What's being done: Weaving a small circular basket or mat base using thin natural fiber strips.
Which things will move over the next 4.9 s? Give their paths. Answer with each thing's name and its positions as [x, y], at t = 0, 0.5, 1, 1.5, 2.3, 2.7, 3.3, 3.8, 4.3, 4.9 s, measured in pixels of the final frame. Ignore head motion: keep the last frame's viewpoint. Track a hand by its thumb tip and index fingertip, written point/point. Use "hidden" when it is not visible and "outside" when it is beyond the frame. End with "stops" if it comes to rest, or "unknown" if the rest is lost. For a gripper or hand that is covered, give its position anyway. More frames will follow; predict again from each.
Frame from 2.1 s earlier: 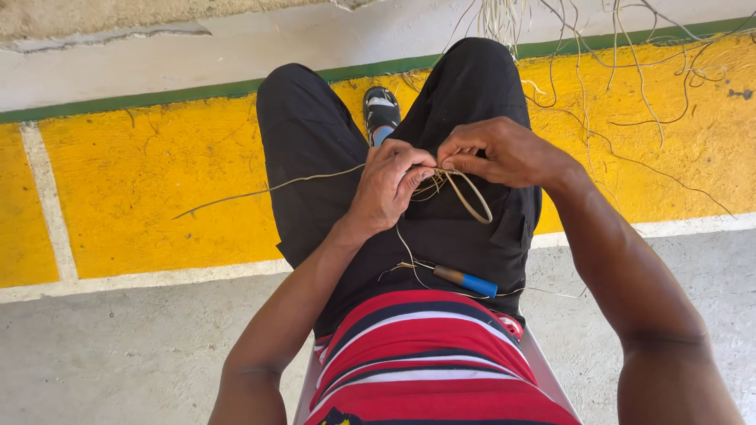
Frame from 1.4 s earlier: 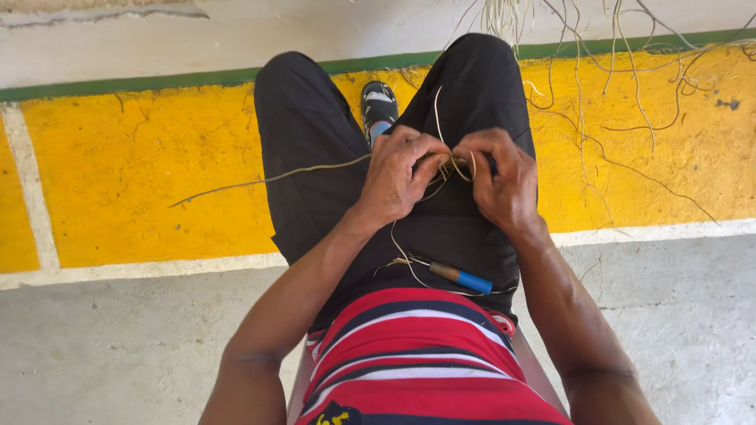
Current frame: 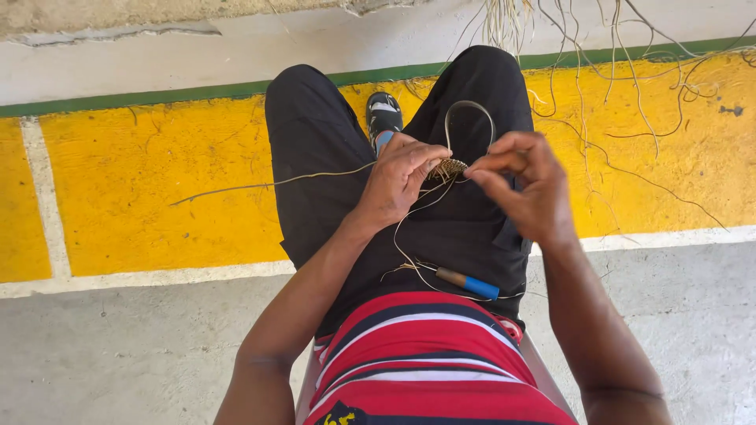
thin pale fiber weaving strip: [470, 103] [468, 128] [477, 194] [441, 115] [454, 96] [462, 122] [467, 117] [480, 142] [487, 158] [467, 198]
left hand: [433, 165]/[447, 151] [430, 159]/[444, 143] [433, 170]/[450, 153] [437, 161]/[448, 154] [433, 149]/[431, 133] [432, 158]/[443, 144] [430, 160]/[443, 143] [428, 165]/[447, 143] [440, 165]/[437, 147] [441, 166]/[442, 156]
right hand: [476, 175]/[488, 154] [459, 171]/[462, 168] [466, 149]/[458, 140] [457, 87]/[448, 80] [461, 28]/[462, 47] [466, 173]/[474, 152] [465, 161]/[473, 152] [449, 168]/[456, 161] [467, 143]/[461, 138] [456, 157]/[451, 149]

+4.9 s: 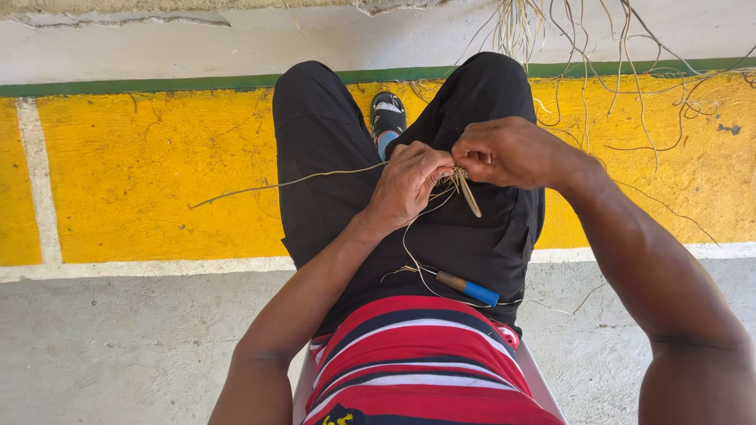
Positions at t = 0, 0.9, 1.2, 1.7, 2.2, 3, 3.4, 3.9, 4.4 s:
small round woven fiber base: [452, 172] [462, 173] [465, 177] [459, 172] [451, 181] [445, 187] stops
thin pale fiber weaving strip: [474, 207] [469, 131] [456, 137] [437, 115] [497, 149] [478, 124] [466, 120] [471, 124] [468, 108]
left hand: [449, 174]/[451, 163] [454, 170]/[469, 161] [456, 175]/[469, 166] [442, 163]/[453, 146] [437, 194]/[434, 176] [428, 187]/[414, 180] [434, 190]/[416, 176] [444, 199]/[418, 182] [441, 195]/[417, 182]
right hand: [465, 166]/[460, 156] [486, 153]/[481, 136] [453, 86]/[453, 97] [460, 36]/[468, 12] [471, 195]/[472, 182] [466, 200]/[460, 188] [468, 197]/[461, 187] [468, 195]/[475, 175] [463, 201]/[461, 191]

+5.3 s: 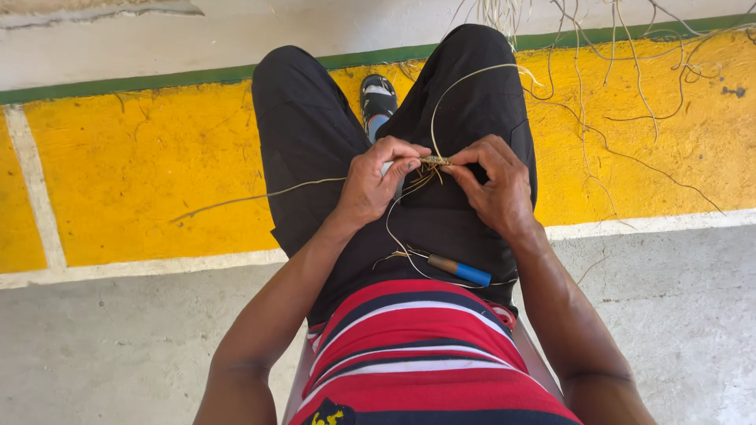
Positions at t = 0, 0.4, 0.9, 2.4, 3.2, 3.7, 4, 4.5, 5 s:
small round woven fiber base: [435, 162] [437, 161] [438, 151] [435, 151] [445, 158] [447, 152] [448, 153] [440, 151] [430, 149]
thin pale fiber weaving strip: [461, 80] [458, 88] [453, 135] [472, 108] [481, 182] [447, 136] [474, 113] [452, 110] [454, 123]
left hand: [415, 159]/[419, 154] [428, 156]/[435, 148] [423, 142]/[430, 136] [425, 144]/[442, 126] [435, 151]/[434, 145] [432, 142]/[437, 137] [433, 145]/[437, 137] [422, 143]/[434, 131] [421, 139]/[429, 126]
right hand: [448, 167]/[459, 161] [450, 168]/[461, 160] [482, 117]/[484, 116] [457, 151]/[468, 146] [454, 140]/[448, 135] [447, 127]/[440, 114] [448, 113]/[442, 109] [485, 90]/[482, 90] [451, 159]/[453, 150]

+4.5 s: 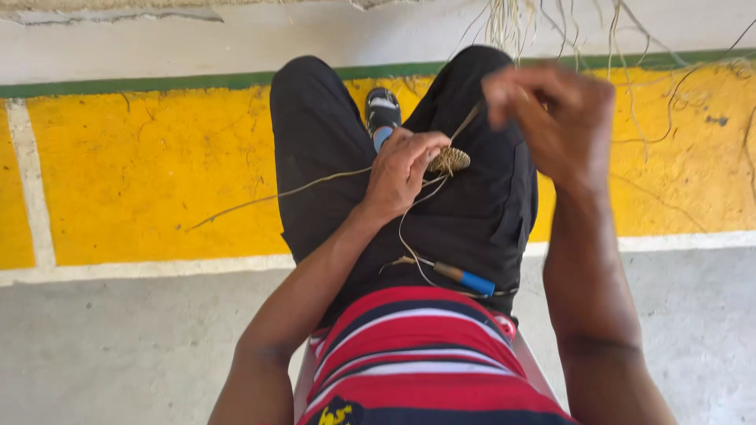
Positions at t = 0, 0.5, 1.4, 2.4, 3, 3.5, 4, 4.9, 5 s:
thin pale fiber weaving strip: [468, 119] [466, 132] [462, 134] [454, 179] [469, 128] [465, 135] [468, 130] [465, 136] [463, 141]
right hand: [500, 102]/[497, 103] [460, 167]/[464, 158] [449, 153]/[453, 148] [450, 135]/[447, 134] [444, 125]/[446, 124] [474, 121]/[467, 130] [463, 159]/[471, 153] [453, 154]/[459, 148] [451, 156]/[454, 151]

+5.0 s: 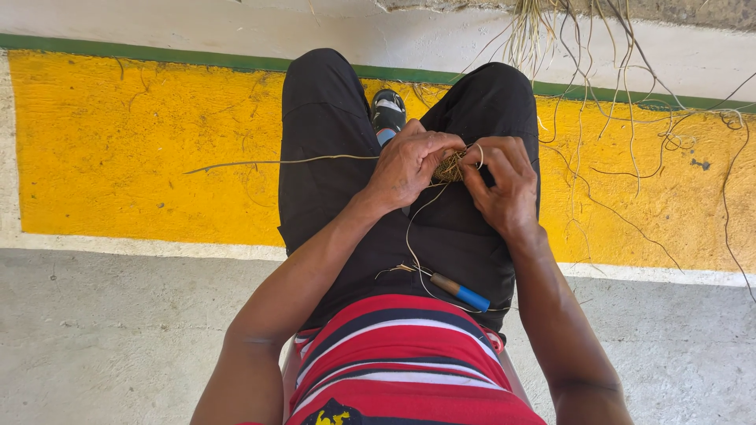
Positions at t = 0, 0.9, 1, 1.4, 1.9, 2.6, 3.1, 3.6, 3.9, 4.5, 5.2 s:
small round woven fiber base: [449, 166] [466, 167] [464, 167] [466, 173] [462, 170] [457, 171] [456, 169] [456, 170] [456, 171] [457, 179] [466, 181]
thin pale fiber weaving strip: [480, 150] [484, 109] [493, 105] [491, 115] [501, 166] [486, 140] [485, 142] [485, 143] [482, 151] [466, 198] [478, 196]
left hand: [448, 153]/[461, 142] [460, 152]/[465, 138] [461, 155]/[459, 149] [465, 162]/[459, 158] [451, 159]/[468, 151] [453, 157]/[468, 148] [452, 155]/[468, 147] [453, 155]/[468, 147] [455, 158]/[469, 147] [451, 181]/[446, 160] [458, 178]/[461, 165]
right hand: [465, 163]/[470, 159] [524, 91]/[517, 82] [479, 141]/[469, 128] [477, 136]/[474, 151] [554, 188]/[532, 180] [471, 167]/[478, 159] [470, 166]/[478, 159] [469, 168]/[477, 162] [467, 168]/[472, 161] [467, 190]/[473, 181] [480, 180]/[481, 174]

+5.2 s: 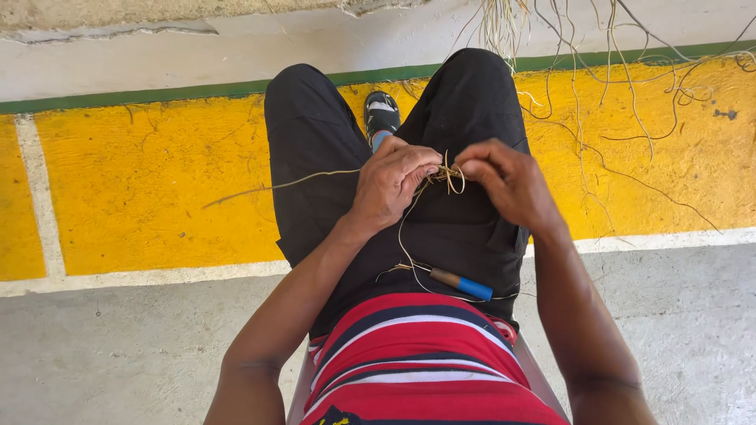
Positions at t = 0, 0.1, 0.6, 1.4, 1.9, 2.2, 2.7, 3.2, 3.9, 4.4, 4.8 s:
thin pale fiber weaving strip: [459, 185] [461, 182] [464, 118] [480, 159] [470, 145] [470, 142] [458, 163] [457, 123] [471, 156] [472, 147] [471, 147]
left hand: [437, 170]/[437, 158] [434, 167]/[438, 158] [442, 160]/[443, 153] [434, 152]/[452, 146] [443, 152]/[455, 146] [442, 151]/[456, 142] [444, 157]/[459, 150] [446, 150]/[444, 142] [441, 155]/[455, 149] stops
right hand: [462, 169]/[462, 163] [470, 146]/[463, 144] [509, 99]/[509, 100] [505, 170]/[495, 164] [458, 167]/[465, 161] [460, 161]/[466, 156] [473, 136]/[466, 131] [482, 118]/[475, 110] [495, 165]/[487, 160] [466, 165]/[473, 157] [463, 160]/[472, 154]

